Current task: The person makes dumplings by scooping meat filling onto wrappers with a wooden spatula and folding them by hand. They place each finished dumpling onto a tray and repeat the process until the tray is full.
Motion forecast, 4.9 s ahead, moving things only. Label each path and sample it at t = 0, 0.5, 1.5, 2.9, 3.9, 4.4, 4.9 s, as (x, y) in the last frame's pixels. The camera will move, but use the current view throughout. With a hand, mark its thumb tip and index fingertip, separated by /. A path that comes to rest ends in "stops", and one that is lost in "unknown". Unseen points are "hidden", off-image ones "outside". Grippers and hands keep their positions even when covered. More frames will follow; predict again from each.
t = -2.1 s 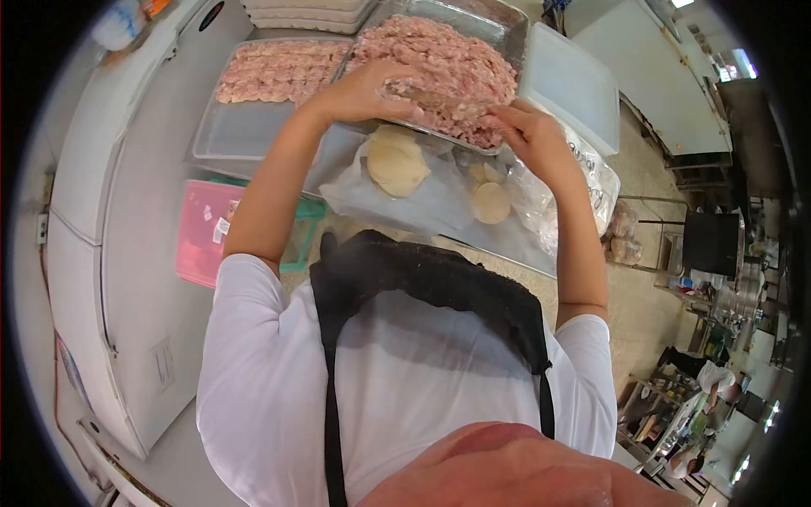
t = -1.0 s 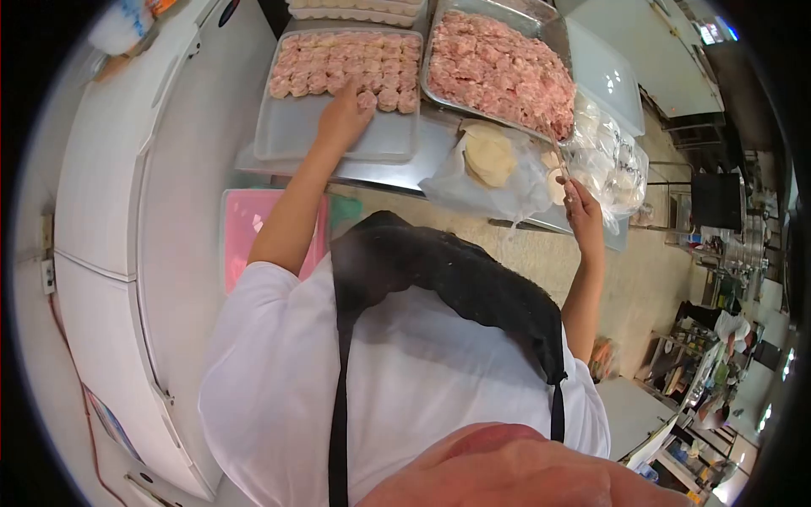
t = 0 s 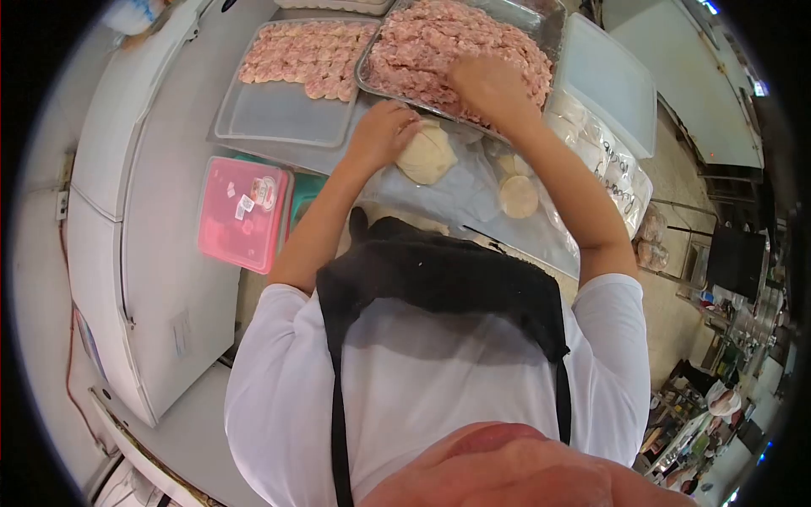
wooden spatula: (423, 98) (419, 95) (479, 54) (540, 82) (491, 97) (520, 100) (357, 63)
round dumpling wrapper: (424, 150) (385, 119) (427, 49) (475, 50) (473, 78) (445, 61) (316, 54)
left hand: (417, 128)/(412, 119) (374, 103)/(386, 98) outside/(450, 9) (484, 79)/(487, 40) (487, 108)/(495, 78) (462, 91)/(465, 62) (332, 77)/(337, 50)
right hand: (460, 80)/(468, 80) (435, 92)/(442, 95) (523, 108)/(526, 100) (576, 113)/(564, 104) (530, 134)/(524, 124) (559, 132)/(562, 126) (394, 91)/(405, 75)

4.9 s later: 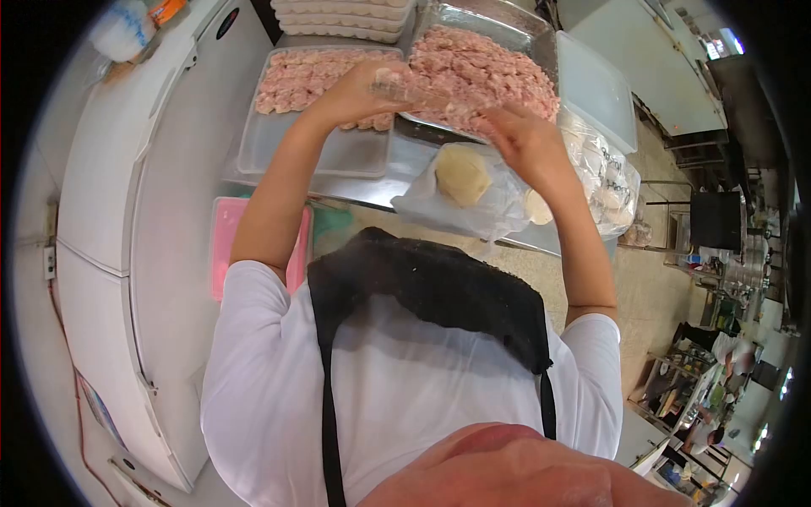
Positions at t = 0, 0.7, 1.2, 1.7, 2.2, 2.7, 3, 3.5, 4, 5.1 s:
wooden spatula: (444, 98) (459, 124) (502, 148) (474, 114) hidden hidden hidden (556, 126) (527, 107) (521, 109)
round dumpling wrapper: (390, 84) (293, 119) (331, 115) stops
round dumpling wrapper: hidden hidden hidden hidden (472, 170) (447, 161) (460, 151) (499, 107) (481, 83) (470, 91)
left hand: (415, 109)/(405, 81) (300, 137)/(294, 114) (338, 124)/(321, 94) (423, 154)/(423, 139) (471, 177)/(473, 170) (444, 144)/(448, 146) (454, 130)/(464, 134) (494, 83)/(502, 83) (471, 48)/(491, 60) (489, 109)/(484, 91)
right hand: (485, 128)/(488, 113) (479, 155)/(476, 149) (515, 188)/(504, 187) (502, 123)/(511, 128) (503, 128)/(504, 129) (479, 122)/(481, 124) (476, 121)/(477, 131) (562, 123)/(551, 132) (552, 141)/(552, 137) (547, 130)/(545, 124)

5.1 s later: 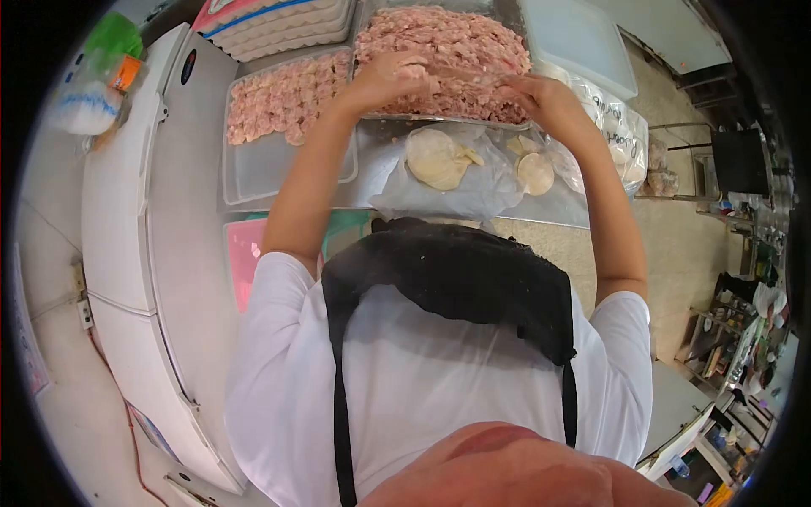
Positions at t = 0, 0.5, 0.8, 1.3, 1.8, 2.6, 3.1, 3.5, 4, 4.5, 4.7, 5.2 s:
wooden spatula: (469, 77) (508, 68) (484, 84) (421, 120) (292, 153) (494, 165) (515, 117) (500, 95) hidden hidden hidden (460, 60)
round dumpling wrapper: (411, 74) (431, 73) (434, 79) (379, 110) (264, 151) (278, 148) (281, 139) stops
round dumpling wrapper: hidden hidden hidden hidden hidden hidden hidden hidden (459, 155) (346, 140) (323, 120) (375, 59)
left hand: (431, 88)/(426, 69) (454, 94)/(447, 50) (461, 103)/(440, 60) (406, 136)/(394, 86) (280, 179)/(271, 141) (280, 156)/(263, 135) (273, 151)/(255, 134) (366, 138)/(367, 119) (473, 146)/(470, 138) (334, 125)/(345, 122) (316, 114)/(318, 113) (340, 42)/(373, 34)
right hand: (504, 94)/(504, 87) (556, 103)/(547, 94) (541, 109)/(542, 99) (490, 137)/(483, 121) (355, 168)/(357, 145) (500, 212)/(495, 199) (535, 159)/(524, 160) (520, 96)/(532, 98) (478, 107)/(487, 113) (438, 96)/(456, 102) (421, 102)/(442, 103) (475, 70)/(471, 95)

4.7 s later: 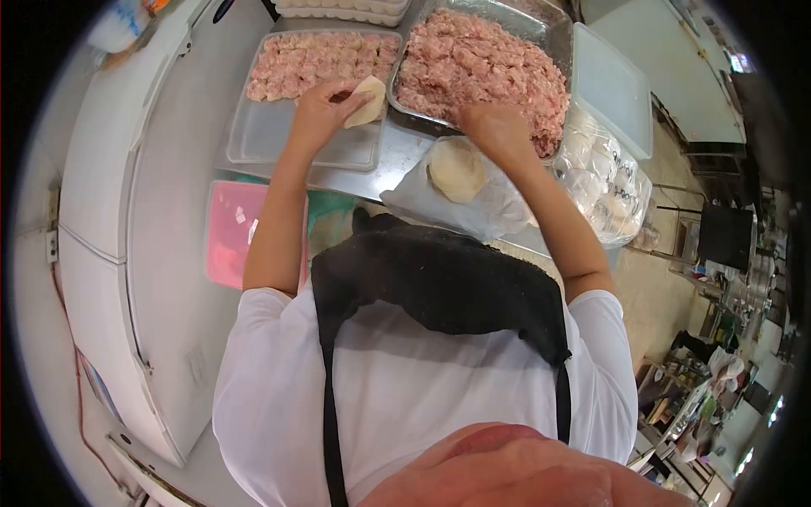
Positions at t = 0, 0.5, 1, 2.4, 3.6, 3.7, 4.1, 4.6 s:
wooden spatula: hidden (523, 89) (512, 88) (536, 117) (487, 112) (448, 116) (486, 101) (516, 129)
round dumpling wrapper: (365, 101) (445, 60) (473, 72) (484, 78) (435, 99) (399, 98) (258, 115) (289, 103)
left hand: (362, 93)/(361, 93) (418, 30)/(449, 34) (431, 33)/(467, 38) (495, 103)/(490, 70) (453, 128)/(454, 85) (423, 129)/(421, 87) (271, 123)/(262, 94) (300, 107)/(278, 78)
right hand: (465, 114)/(482, 120) (533, 103)/(520, 125) (548, 131)/(550, 122) (565, 145)/(566, 135) (543, 154)/(543, 136) (506, 145)/(507, 129) (505, 150)/(508, 140) (525, 182)/(518, 175)

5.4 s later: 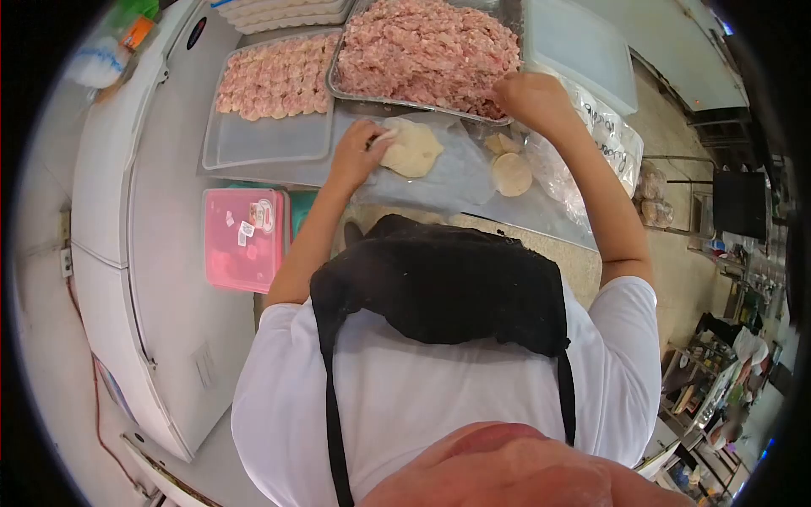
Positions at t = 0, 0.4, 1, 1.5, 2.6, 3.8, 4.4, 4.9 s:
wooden spatula: hidden hidden hidden hidden (452, 60) (490, 66) (456, 50) (296, 70)
round dumpling wrapper: (405, 146) (386, 143) (386, 138) (395, 141) (388, 53) (414, 43) (399, 46) (273, 70)
left hand: (393, 151)/(387, 131) (378, 142)/(368, 134) (387, 142)/(381, 130) (395, 135)/(398, 123) (341, 20)/(383, 18) (433, 59)/(421, 31) (420, 68)/(412, 22) (290, 93)/(290, 60)
right hand: (491, 93)/(509, 96) (483, 92)/(497, 94) (478, 80)/(493, 80) (440, 99)/(459, 104) (496, 71)/(494, 63) (531, 85)/(532, 82) (518, 69)/(517, 58) (354, 78)/(353, 58)

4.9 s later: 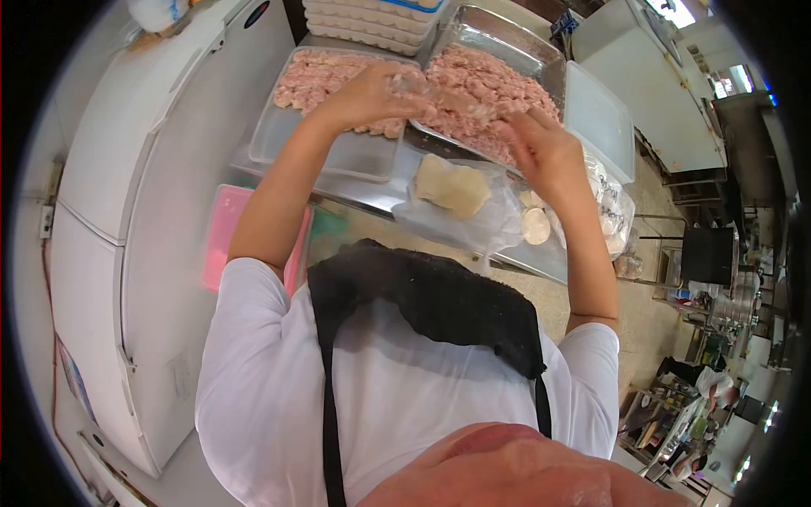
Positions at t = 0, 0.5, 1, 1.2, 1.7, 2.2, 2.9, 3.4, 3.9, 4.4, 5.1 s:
wooden spatula: (454, 101) (387, 88) (509, 138) (518, 136) hidden hidden (511, 130) (499, 124) (517, 125) (561, 143) (545, 139)
round dumpling wrapper: (405, 86) (298, 87) (291, 116) (296, 109) stops
round dumpling wrapper: hidden hidden hidden hidden (444, 176) (458, 171) (436, 119) (460, 100) (472, 110) (522, 113) (520, 121)
left hand: (424, 116)/(418, 83) (314, 104)/(313, 72) (295, 123)/(285, 103) (303, 117)/(286, 92) (442, 166)/(439, 155) (454, 174)/(451, 168) (431, 107)/(425, 106) (429, 65)/(460, 73) (460, 71)/(484, 82) (535, 130)/(531, 102) (535, 142)/(532, 111)
right hand: (508, 133)/(509, 115) (431, 115)/(435, 103) (516, 176)/(517, 171) (531, 174)/(528, 171) (527, 163)/(532, 165) (534, 173)/(546, 180) (516, 141)/(512, 154) (518, 147)/(523, 150) (549, 154)/(547, 145) (591, 163)/(582, 163) (574, 167)/(567, 165)

